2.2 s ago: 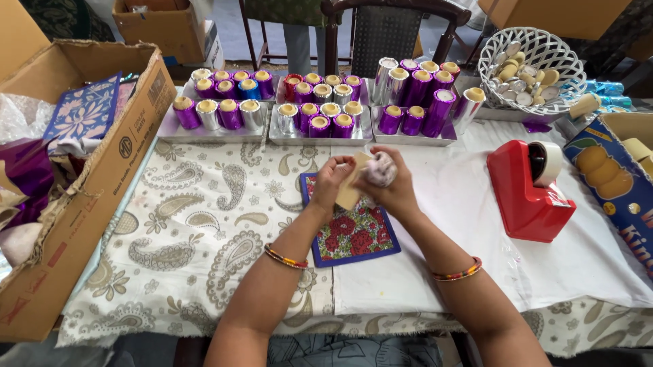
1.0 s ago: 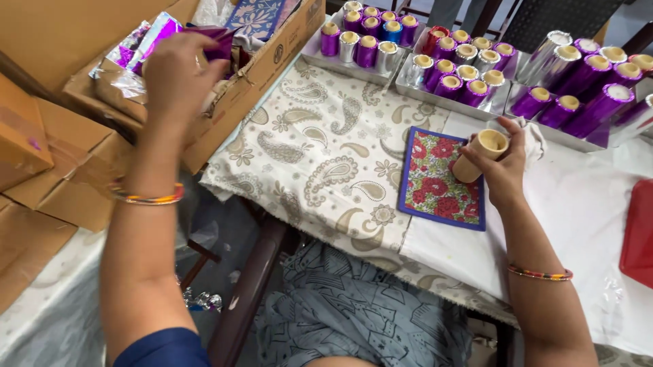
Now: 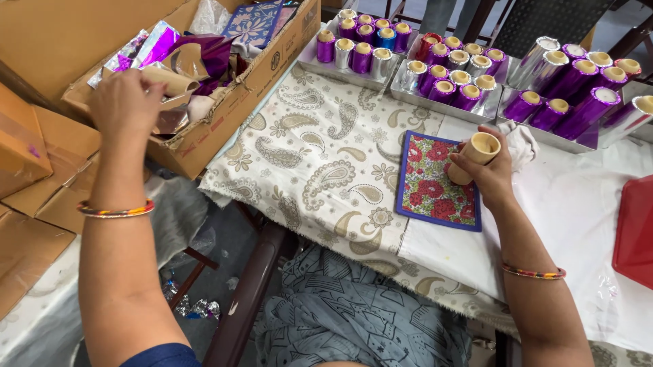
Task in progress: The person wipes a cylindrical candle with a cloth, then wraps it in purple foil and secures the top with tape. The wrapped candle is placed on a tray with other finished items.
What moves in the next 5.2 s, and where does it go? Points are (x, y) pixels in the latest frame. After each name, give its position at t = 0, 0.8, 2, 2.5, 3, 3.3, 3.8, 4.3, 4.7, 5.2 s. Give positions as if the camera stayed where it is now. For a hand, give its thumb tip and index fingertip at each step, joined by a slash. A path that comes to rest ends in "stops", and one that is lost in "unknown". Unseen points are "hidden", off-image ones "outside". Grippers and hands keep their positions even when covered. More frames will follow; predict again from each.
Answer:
purple and silver foil sheet: hidden hidden hidden hidden (195, 49) (240, 71) (225, 41) (234, 52) (240, 63) (244, 76)
bundle of purple foil sheets with brown paper: (184, 69) (187, 66) (178, 65) (182, 66) (191, 60) (179, 61) (164, 51) (153, 55) (145, 50) (134, 71)
left hand: (167, 86)/(149, 83) (172, 84)/(146, 58) (122, 59)/(136, 56) (143, 84)/(138, 78) (185, 54)/(175, 50) (244, 69)/(225, 59) (223, 50)/(208, 45) (225, 62)/(234, 52) (243, 83)/(233, 58) (193, 57)/(196, 51)
right hand: (453, 158)/(476, 129) (454, 158)/(474, 131) (452, 159)/(473, 133) (453, 157)/(476, 128) (411, 153)/(426, 140) (267, 109)/(277, 95) (259, 72)/(276, 62) (238, 76)/(253, 56) (257, 79)/(261, 56) (265, 71)/(266, 70)

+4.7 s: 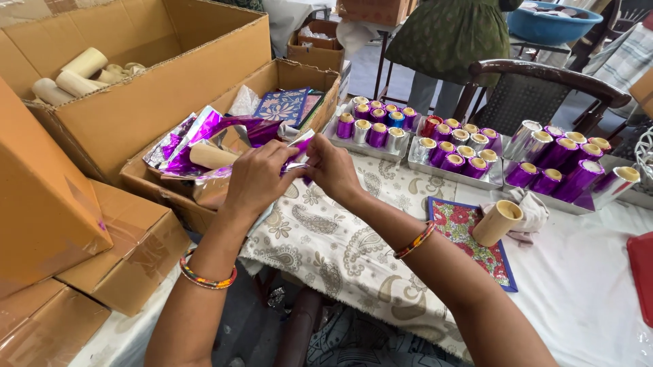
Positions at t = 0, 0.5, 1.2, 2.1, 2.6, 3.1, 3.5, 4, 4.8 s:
cream cylindrical candle: (496, 223) (496, 223) (496, 223) (526, 243) (539, 251) (520, 245) (560, 232) (527, 239) (521, 244)
purple and silver foil sheet: (296, 153) (296, 163) (411, 176) (502, 248) (483, 230) (432, 244) (442, 240) (465, 240) (475, 243)
bundle of purple foil sheets with brown paper: (237, 148) (210, 160) (209, 144) (380, 157) stops
left hand: (302, 170)/(295, 150) (252, 147)/(255, 143) (214, 166)/(202, 161) (495, 235)/(506, 202) (451, 195)/(449, 195) (458, 213)/(464, 204) (465, 239)/(461, 226) (473, 253)/(480, 209) (488, 239)/(484, 207)
right hand: (305, 165)/(311, 147) (315, 159)/(316, 158) (472, 186)/(472, 178) (560, 234)/(556, 225) (508, 258)/(513, 220) (509, 268)/(509, 229) (556, 236)/(538, 217) (525, 239)/(510, 237) (522, 240)/(523, 221)

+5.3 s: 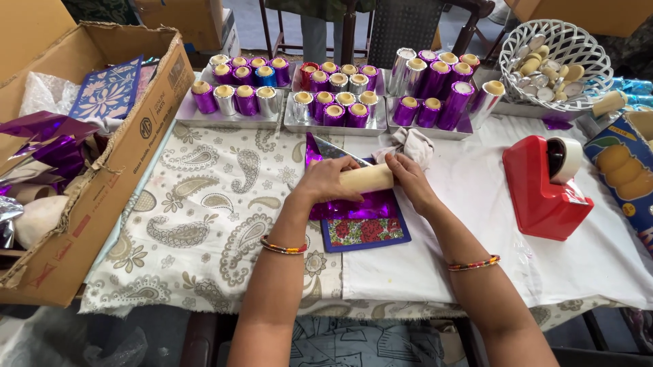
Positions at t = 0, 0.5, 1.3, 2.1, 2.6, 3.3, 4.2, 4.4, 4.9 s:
cream cylindrical candle: (365, 179) (364, 211) (351, 170) (347, 172) (349, 175) (350, 170) (353, 176) (358, 174) (359, 174)
purple and silver foil sheet: (347, 181) (349, 173) (346, 185) (345, 184) (341, 176) (343, 162) (344, 159) (353, 161) (359, 164)
left hand: (362, 199)/(356, 172) (350, 224)/(356, 200) (356, 190)/(350, 160) (346, 183)/(344, 157) (359, 196)/(354, 167) (338, 177)/(347, 162) (369, 188)/(364, 172) (373, 212)/(379, 151) (348, 158)/(339, 146)
right hand: (390, 154)/(382, 165) (379, 175)/(372, 173) (380, 188)/(372, 168) (376, 223)/(368, 200) (372, 196)/(377, 191) (364, 212)/(366, 177) (368, 196)/(370, 158) (372, 190)/(383, 162) (377, 191)/(381, 166)

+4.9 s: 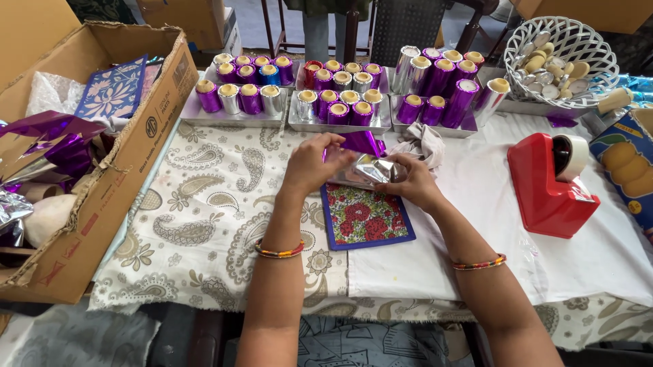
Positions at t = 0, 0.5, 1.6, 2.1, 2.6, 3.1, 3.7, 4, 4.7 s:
cream cylindrical candle: (359, 172) (359, 184) (361, 183) (359, 188) (356, 191) (354, 199) (360, 192) (360, 195) (356, 196)
purple and silver foil sheet: (359, 162) (359, 166) (362, 173) (358, 175) (357, 176) (354, 179) (359, 177) (362, 180) (358, 182)
left hand: (349, 156)/(339, 144) (353, 181)/(335, 176) (347, 183)/(328, 178) (348, 188)/(347, 176) (349, 187)/(348, 181) (357, 174)/(351, 181) (356, 183)/(346, 180) stops
right hand: (378, 189)/(382, 164) (384, 182)/(388, 180) (404, 178)/(407, 167) (387, 162)/(377, 163) (387, 161)/(388, 154) (363, 197)/(368, 190) (375, 178)/(381, 181) (385, 166)/(395, 152) (368, 200)/(368, 188)

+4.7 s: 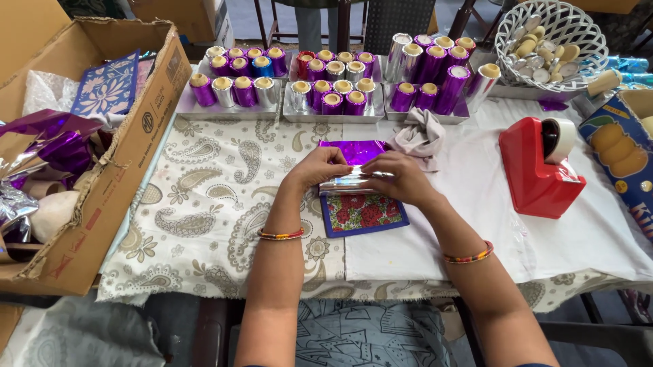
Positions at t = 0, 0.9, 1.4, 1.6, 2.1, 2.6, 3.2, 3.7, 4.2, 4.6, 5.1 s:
cream cylindrical candle: (353, 182) (345, 188) (345, 183) (345, 183) (346, 180) (345, 173) (341, 176) (337, 171) (342, 177) (342, 173) (345, 169)
purple and silver foil sheet: (354, 168) (349, 175) (345, 169) (346, 170) (344, 166) (343, 164) (342, 166) (337, 165) (342, 167) stops
left hand: (351, 170)/(344, 168) (350, 161)/(345, 153) (346, 171)/(333, 170) (350, 165)/(339, 168) (351, 169)/(343, 168) (346, 160)/(340, 150) (345, 159)/(336, 139) (343, 147)/(335, 143) (344, 188)/(336, 166) (343, 180)/(336, 162) (344, 166)/(335, 161)
right hand: (365, 185)/(365, 174) (362, 207)/(354, 179) (356, 191)/(353, 170) (356, 173)/(359, 172) (356, 168)/(367, 169) (357, 153)/(358, 153) (355, 183)/(348, 165) (361, 179)/(351, 164) (358, 186)/(350, 164) (355, 179)/(350, 162) (353, 163)/(350, 155)

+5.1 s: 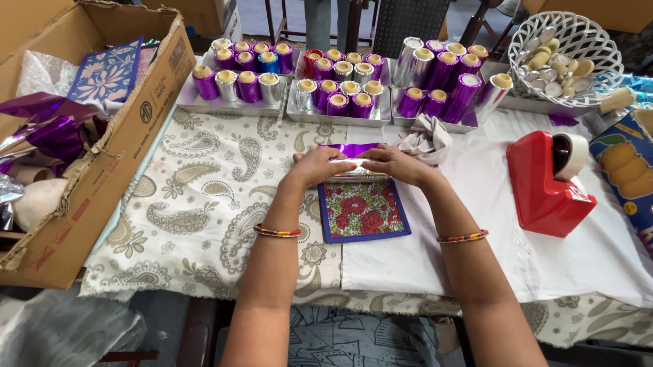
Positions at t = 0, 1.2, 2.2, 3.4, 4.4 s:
cream cylindrical candle: (355, 170) (363, 175) (360, 165) (365, 166) (366, 160)
purple and silver foil sheet: (353, 163) (363, 174) (360, 165) (365, 166) (366, 159)
left hand: (355, 167)/(345, 161) (357, 200)/(364, 165) (354, 176)/(356, 151) (360, 182)/(363, 157) (367, 163)/(364, 151)
right hand: (364, 165)/(360, 156) (374, 182)/(369, 163) (370, 184)/(367, 154) (373, 183)/(373, 155) (376, 157)/(372, 151)

